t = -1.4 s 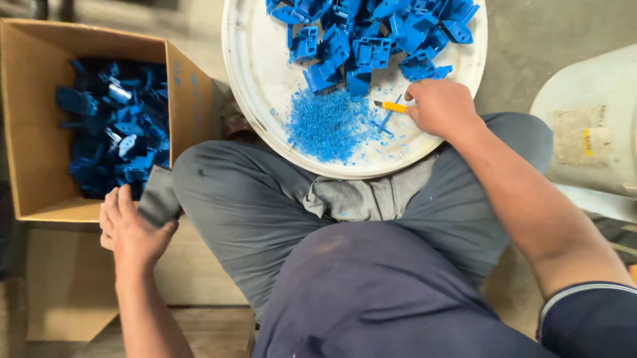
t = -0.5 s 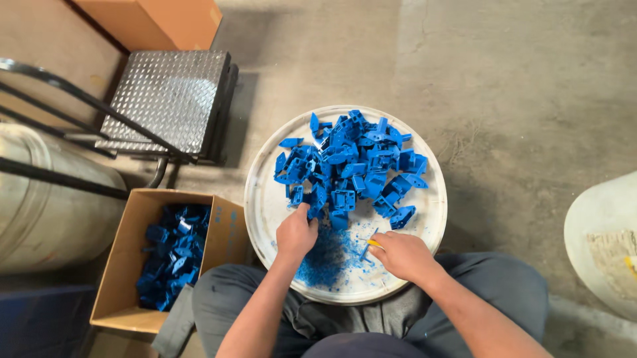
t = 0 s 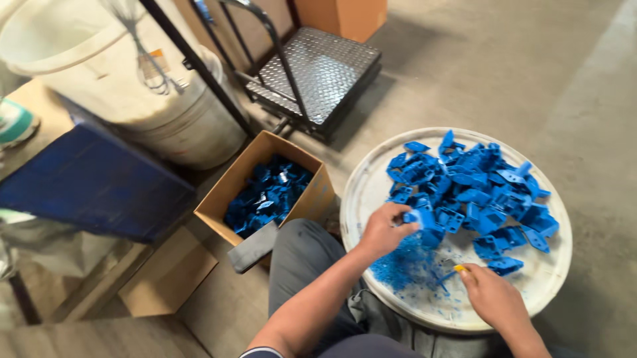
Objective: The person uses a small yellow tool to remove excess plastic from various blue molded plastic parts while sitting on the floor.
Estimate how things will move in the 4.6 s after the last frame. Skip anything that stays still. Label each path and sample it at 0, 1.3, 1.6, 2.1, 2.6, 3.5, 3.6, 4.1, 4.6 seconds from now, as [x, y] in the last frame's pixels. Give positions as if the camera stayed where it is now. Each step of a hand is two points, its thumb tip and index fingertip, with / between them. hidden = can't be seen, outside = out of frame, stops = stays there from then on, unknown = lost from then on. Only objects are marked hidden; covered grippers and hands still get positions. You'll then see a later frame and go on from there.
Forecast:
small yellow-handled knife: [459, 268] [422, 234] [408, 231] [405, 237] stops
blue molded plastic part: [424, 223] [403, 234] [392, 237] [391, 240] stops
left hand: [416, 227]/[409, 211] [396, 219]/[402, 220] [398, 211]/[398, 220] [397, 211]/[396, 221] [400, 216]/[399, 221] stops
right hand: [461, 273]/[463, 266] [426, 237]/[417, 233] [409, 236]/[406, 225] [387, 248]/[399, 233] [377, 253]/[400, 238] [376, 253]/[402, 242] [376, 253]/[401, 246] [375, 252]/[403, 241] [376, 251]/[403, 241]

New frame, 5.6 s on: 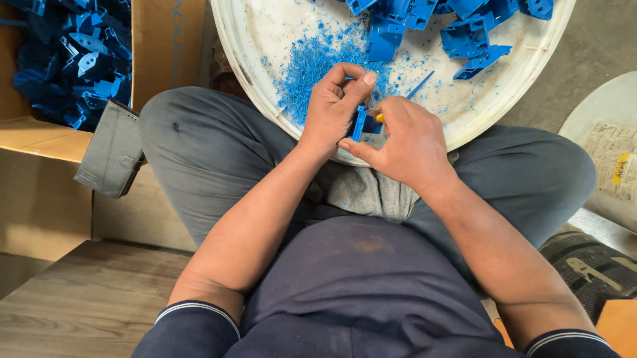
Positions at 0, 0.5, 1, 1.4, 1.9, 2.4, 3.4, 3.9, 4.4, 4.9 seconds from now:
small yellow-handled knife: [379, 118] [377, 122] [373, 130] [376, 125] [373, 135] [375, 132] [396, 103] [390, 109] [390, 118] [409, 103]
blue molded plastic part: [363, 122] [362, 123] [360, 121] [361, 122] [361, 120] [360, 121] [366, 107] [363, 111] [369, 111] [376, 95]
left hand: [371, 78]/[368, 82] [371, 78]/[367, 84] [369, 78]/[366, 82] [370, 78]/[367, 80] [371, 76]/[367, 78] [369, 77]/[365, 79] [355, 77]/[368, 89] [355, 80]/[363, 95] [365, 76]/[365, 101] [374, 74]/[373, 82]
right hand: [343, 147]/[378, 119] [343, 147]/[379, 124] [343, 147]/[378, 136] [344, 147]/[378, 128] [343, 145]/[376, 139] [343, 145]/[379, 136] [359, 137]/[391, 103] [353, 141]/[391, 109] [361, 131]/[392, 129] [378, 121]/[402, 110]

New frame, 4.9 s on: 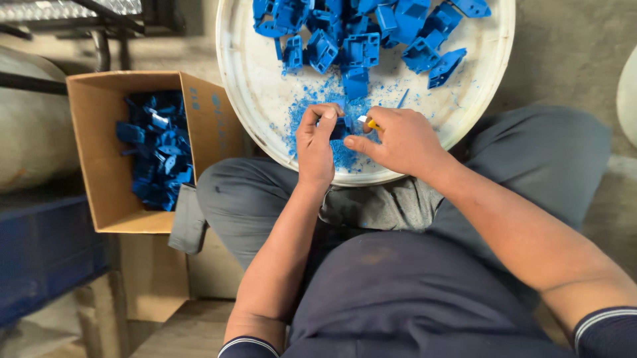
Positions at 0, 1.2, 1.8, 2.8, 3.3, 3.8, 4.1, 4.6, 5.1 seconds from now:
small yellow-handled knife: [371, 123] [372, 131] [372, 125] [365, 135] stops
blue molded plastic part: [340, 127] [353, 124] [350, 132] [345, 126] stops
left hand: [331, 112]/[334, 118] [342, 106]/[342, 112] [342, 97]/[341, 111] [338, 94]/[336, 109] stops
right hand: [347, 147]/[371, 131] [350, 146]/[378, 141] [350, 170]/[375, 128] [342, 162]/[370, 138] stops

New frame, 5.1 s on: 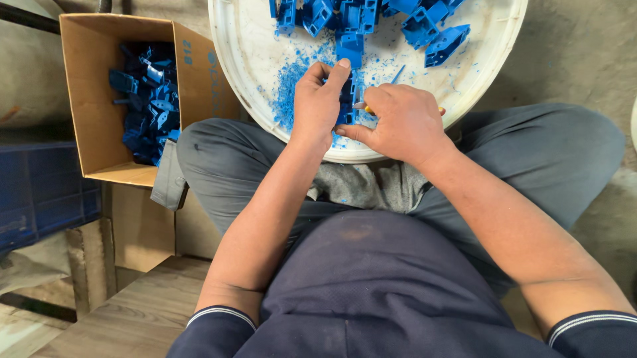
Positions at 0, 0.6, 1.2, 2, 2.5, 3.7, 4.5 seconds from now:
small yellow-handled knife: [368, 108] [370, 110] [368, 99] [370, 117] [375, 97] [366, 87] [384, 103]
left hand: [343, 61]/[339, 84] [329, 58]/[333, 76] [326, 60]/[334, 73] [326, 53]/[332, 71] [321, 57]/[328, 73] [334, 62]/[334, 82] [329, 56]/[331, 77]
right hand: [340, 135]/[371, 112] [340, 128]/[375, 112] [342, 122]/[370, 99] [345, 126]/[381, 128] [346, 118]/[379, 110] [362, 82]/[374, 81] [364, 124]/[377, 95]

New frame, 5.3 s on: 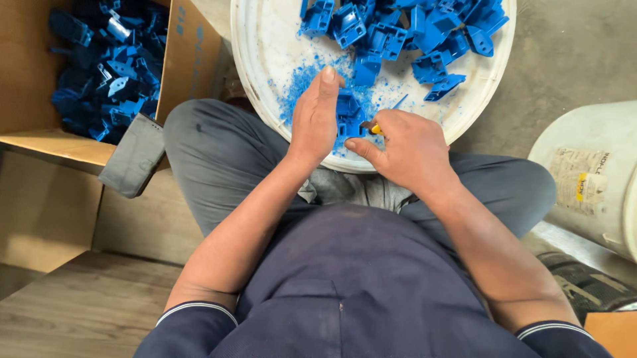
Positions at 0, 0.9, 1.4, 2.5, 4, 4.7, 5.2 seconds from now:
small yellow-handled knife: [375, 128] [376, 138] [385, 126] [382, 119] [375, 141] [395, 116] [388, 119]
blue molded plastic part: [348, 115] [346, 108] [353, 106] [357, 129] [358, 130] [359, 120] [359, 126]
left hand: [325, 72]/[342, 88] [327, 71]/[344, 83] [325, 71]/[349, 78] [357, 92]/[354, 97] [359, 92]/[348, 102] [341, 86]/[353, 102] [349, 91]/[352, 110]
right hand: [346, 148]/[374, 131] [348, 152]/[373, 145] [346, 150]/[376, 122] [350, 163]/[375, 117] [345, 155]/[382, 148] [367, 130]/[384, 119] [354, 144]/[386, 126]

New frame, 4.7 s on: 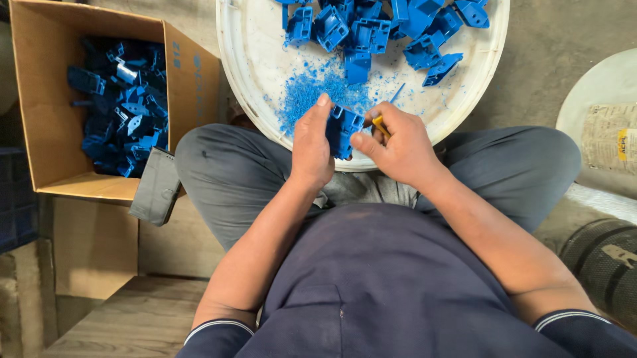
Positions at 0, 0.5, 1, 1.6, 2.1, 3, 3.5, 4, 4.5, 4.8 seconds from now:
small yellow-handled knife: [378, 122] [372, 126] [371, 129] [372, 127] [372, 129] [370, 131] [371, 145] [368, 126] [367, 135] [374, 125]
left hand: [321, 102]/[335, 115] [331, 105]/[337, 122] [333, 107]/[337, 125] [333, 105]/[340, 123] [334, 105]/[338, 123] [336, 103]/[334, 130] [329, 99]/[333, 125] [328, 101]/[330, 130] [329, 99]/[331, 128] [335, 108]/[334, 113]
right hand: [352, 139]/[369, 126] [343, 155]/[373, 132] [341, 156]/[369, 134] [340, 153]/[370, 130] [340, 154]/[371, 135] [341, 162]/[372, 138] [347, 150]/[376, 154] [342, 147]/[371, 128] [345, 149]/[368, 142] [347, 146]/[370, 130]

